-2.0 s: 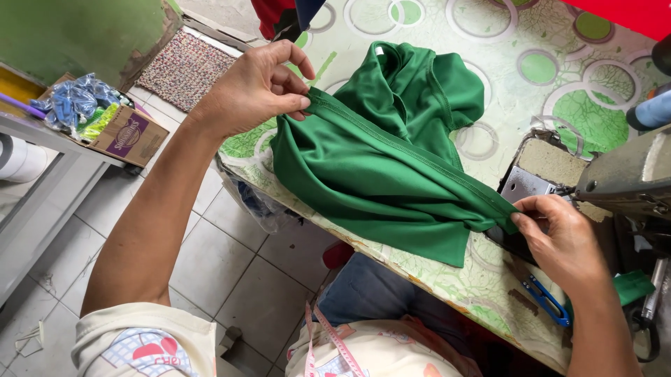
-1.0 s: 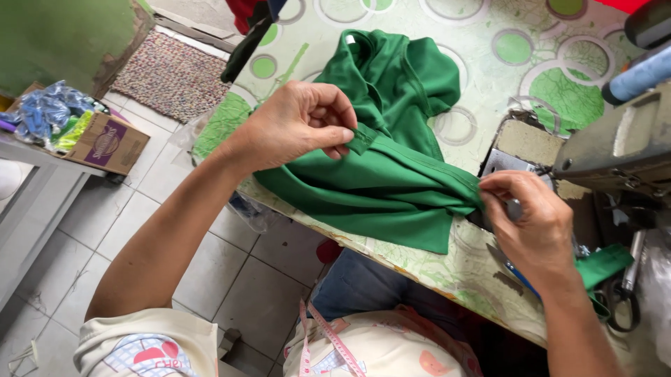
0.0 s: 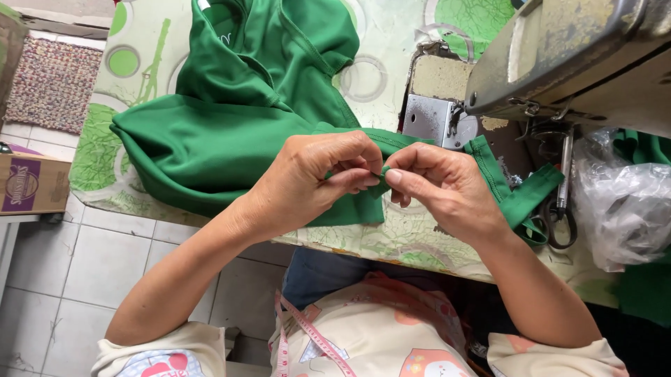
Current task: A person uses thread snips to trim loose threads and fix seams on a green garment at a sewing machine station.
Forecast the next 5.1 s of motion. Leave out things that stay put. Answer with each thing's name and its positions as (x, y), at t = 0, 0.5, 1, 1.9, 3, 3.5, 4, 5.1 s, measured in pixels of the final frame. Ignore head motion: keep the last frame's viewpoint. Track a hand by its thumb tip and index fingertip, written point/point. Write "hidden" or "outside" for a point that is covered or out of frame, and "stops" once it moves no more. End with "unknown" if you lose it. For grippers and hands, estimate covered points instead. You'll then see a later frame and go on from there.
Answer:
green garment: (262, 117) (261, 119) (260, 120) (257, 122) (252, 131) (247, 133) (246, 132) (249, 127)
blue-handled thread snips: hidden hidden hidden hidden (451, 212) (434, 209) (422, 152) (390, 175)
left hand: (373, 171)/(379, 169) (357, 166)/(367, 181) (361, 166)/(367, 167) (364, 179)/(364, 159) (355, 200)/(366, 207) (347, 222)/(354, 228) (339, 196)/(352, 188) (365, 173)/(369, 163)
right hand: (389, 175)/(385, 176) (382, 179)/(376, 177) (381, 178)/(379, 173) (372, 191)/(374, 179) (467, 223)/(461, 206) (431, 207)/(419, 202) (382, 180)/(394, 156) (387, 180)/(388, 170)

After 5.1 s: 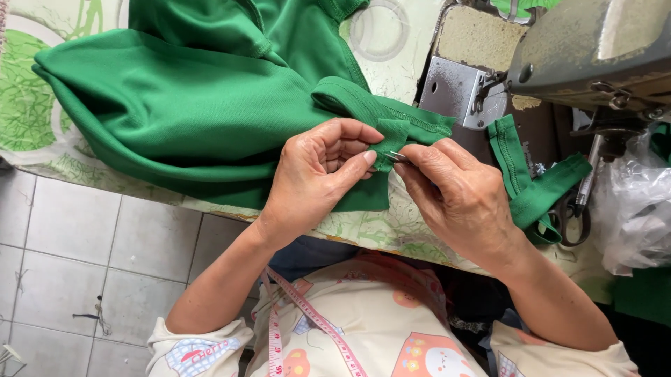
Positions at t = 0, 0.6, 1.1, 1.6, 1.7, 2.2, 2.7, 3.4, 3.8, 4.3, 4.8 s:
blue-handled thread snips: (405, 160) (403, 162) (420, 169) (411, 171) (411, 172) (409, 171) (395, 166) (413, 173) (411, 173) (409, 172) (423, 176)
left hand: (375, 155)/(380, 142) (375, 160)/(378, 151) (375, 164)/(375, 153) (373, 162)/(373, 151) (374, 162)/(374, 151) (374, 162)/(374, 151) (374, 164)/(366, 155) (371, 161)/(380, 153) (374, 165)/(380, 154) (371, 165)/(377, 158) (377, 168)/(376, 160)
right hand: (399, 165)/(403, 153) (396, 166)/(399, 156) (406, 165)/(410, 161) (398, 172)/(401, 162) (399, 172)/(400, 163) (395, 170)/(398, 161) (394, 173)/(395, 165) (396, 170)/(400, 164) (395, 173)/(398, 166) stops

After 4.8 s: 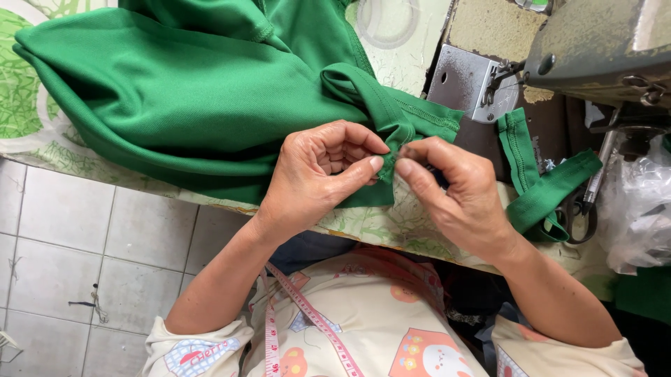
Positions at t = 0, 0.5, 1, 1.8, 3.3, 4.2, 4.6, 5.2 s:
blue-handled thread snips: (430, 171) (414, 173) (413, 169) (416, 169) (414, 171) (417, 164) (419, 164) (412, 163)

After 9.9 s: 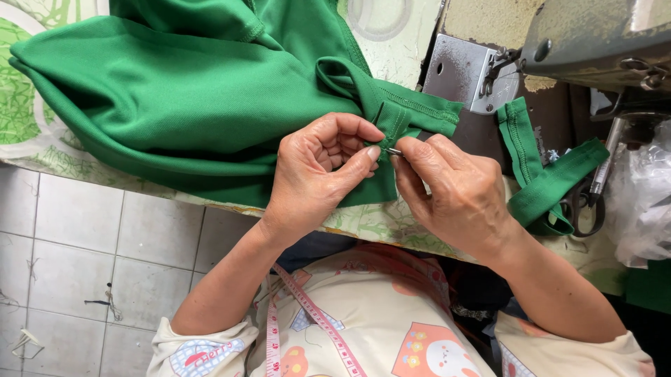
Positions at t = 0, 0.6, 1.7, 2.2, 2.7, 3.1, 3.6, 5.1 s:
green garment: (220, 75) (219, 77) (230, 65) (229, 63) (229, 63) (229, 64) stops
blue-handled thread snips: (403, 155) (411, 164) (447, 160) (453, 131) (453, 133) (456, 140) (444, 148) (453, 124)
left hand: (377, 151)/(377, 139) (375, 152)/(374, 140) (394, 136)/(403, 128) (403, 135)/(382, 116) (401, 129)/(394, 131) (405, 139)/(402, 136) (396, 145)/(393, 148) (389, 143)/(376, 114)
right hand: (398, 156)/(400, 146) (391, 161)/(397, 160) (407, 148)/(418, 132) (416, 141)/(416, 141) (412, 143)/(415, 141) (414, 140)/(423, 144) (414, 146)/(422, 152) (420, 134)/(419, 134)

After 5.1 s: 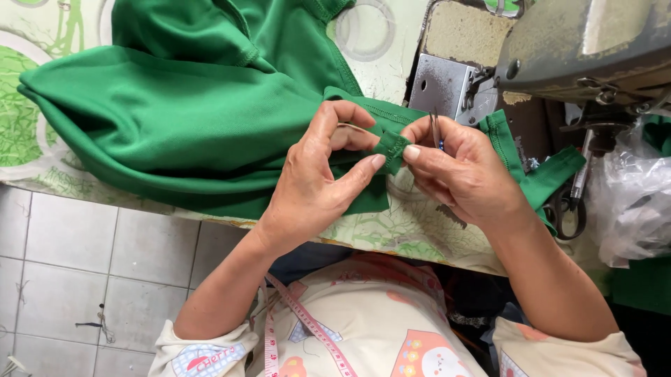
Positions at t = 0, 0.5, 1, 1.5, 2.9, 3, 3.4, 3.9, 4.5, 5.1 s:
blue-handled thread snips: (437, 137) (436, 139) (401, 161) (397, 165) (405, 169) stops
left hand: (378, 157)/(364, 130) (371, 158)/(359, 132) (367, 156)/(353, 130) (368, 158)/(352, 132) (368, 161)/(370, 150) stops
right hand: (406, 147)/(406, 146) (405, 143)/(407, 138) (392, 166)/(397, 157) (387, 169)/(391, 160) (390, 165)/(394, 162) (390, 166)/(394, 161) (389, 169)/(392, 163) (386, 169)/(391, 163) (392, 169)/(395, 164) (390, 168)/(393, 158)

